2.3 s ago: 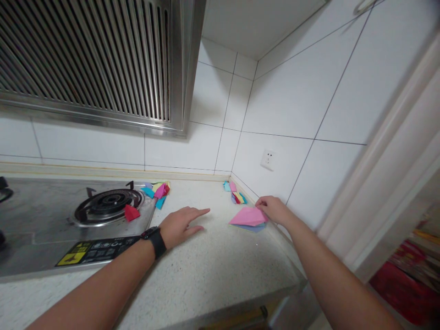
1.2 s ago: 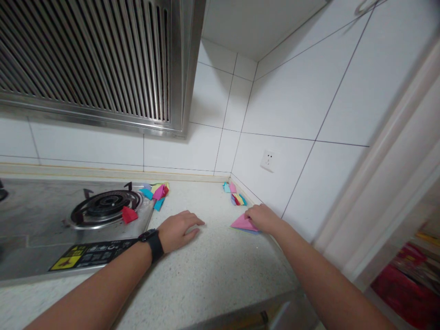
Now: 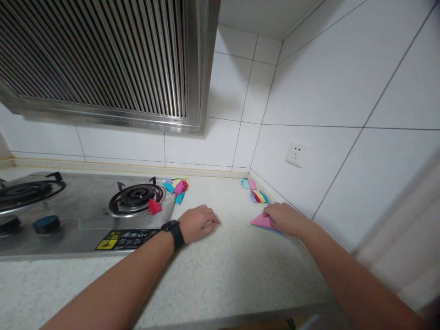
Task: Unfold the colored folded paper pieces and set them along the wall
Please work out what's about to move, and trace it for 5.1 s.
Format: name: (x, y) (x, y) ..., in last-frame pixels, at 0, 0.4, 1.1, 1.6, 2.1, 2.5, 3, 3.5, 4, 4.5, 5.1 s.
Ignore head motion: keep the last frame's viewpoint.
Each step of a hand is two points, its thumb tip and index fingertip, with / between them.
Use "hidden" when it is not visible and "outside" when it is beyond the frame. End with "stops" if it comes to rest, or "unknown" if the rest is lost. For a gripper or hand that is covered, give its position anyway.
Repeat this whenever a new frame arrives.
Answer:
magenta folded paper: (179, 188) (179, 188) (179, 188) (181, 187) (204, 189) (212, 207) (217, 205) (218, 204) (218, 203) (217, 202) (222, 201)
light pink paper sheet: (264, 221) (276, 221) stops
left hand: (216, 225)/(219, 225) (210, 219)/(211, 219) (183, 186)/(184, 184) (183, 184)/(184, 182) (202, 184)/(200, 184) (212, 198)/(208, 191) (215, 206)/(214, 198) (213, 206)/(215, 205) (214, 206)/(217, 204) (214, 205)/(217, 203) (213, 201)/(215, 199)
right hand: (272, 219)/(266, 218) (228, 203)/(224, 203) (221, 209)/(217, 209) (221, 210)/(216, 208) (221, 208)/(218, 201) (223, 206)/(219, 209) (222, 209)/(222, 209) (223, 206)/(221, 205) (225, 205)/(222, 204) (225, 204)/(222, 202) (229, 198)/(229, 195)

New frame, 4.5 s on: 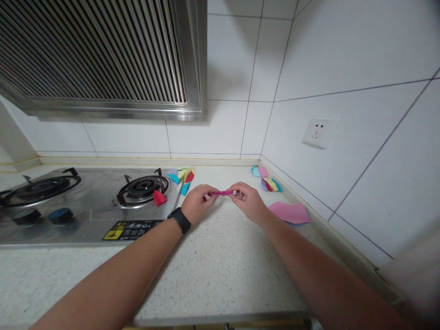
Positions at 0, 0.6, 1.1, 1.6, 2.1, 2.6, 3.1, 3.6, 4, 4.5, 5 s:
right hand: (230, 194)/(227, 192) (234, 188)/(234, 185) (233, 188)/(231, 191) (231, 191)/(229, 192) (227, 198)/(227, 195) (227, 199)/(225, 197) (227, 199)/(225, 198) (227, 199)/(226, 198) (227, 199)/(226, 200) (229, 195)/(229, 196) (228, 201)/(226, 200)

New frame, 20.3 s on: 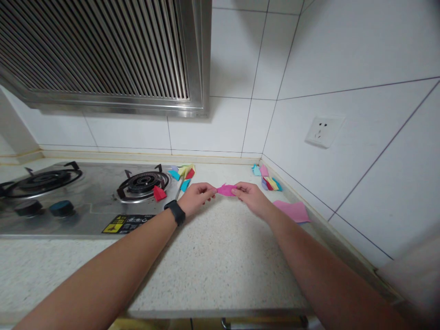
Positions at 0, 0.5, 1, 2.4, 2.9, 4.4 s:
left hand: (217, 190)/(216, 196) (215, 188)/(213, 192) (210, 182)/(210, 185) (223, 196)/(222, 199) stops

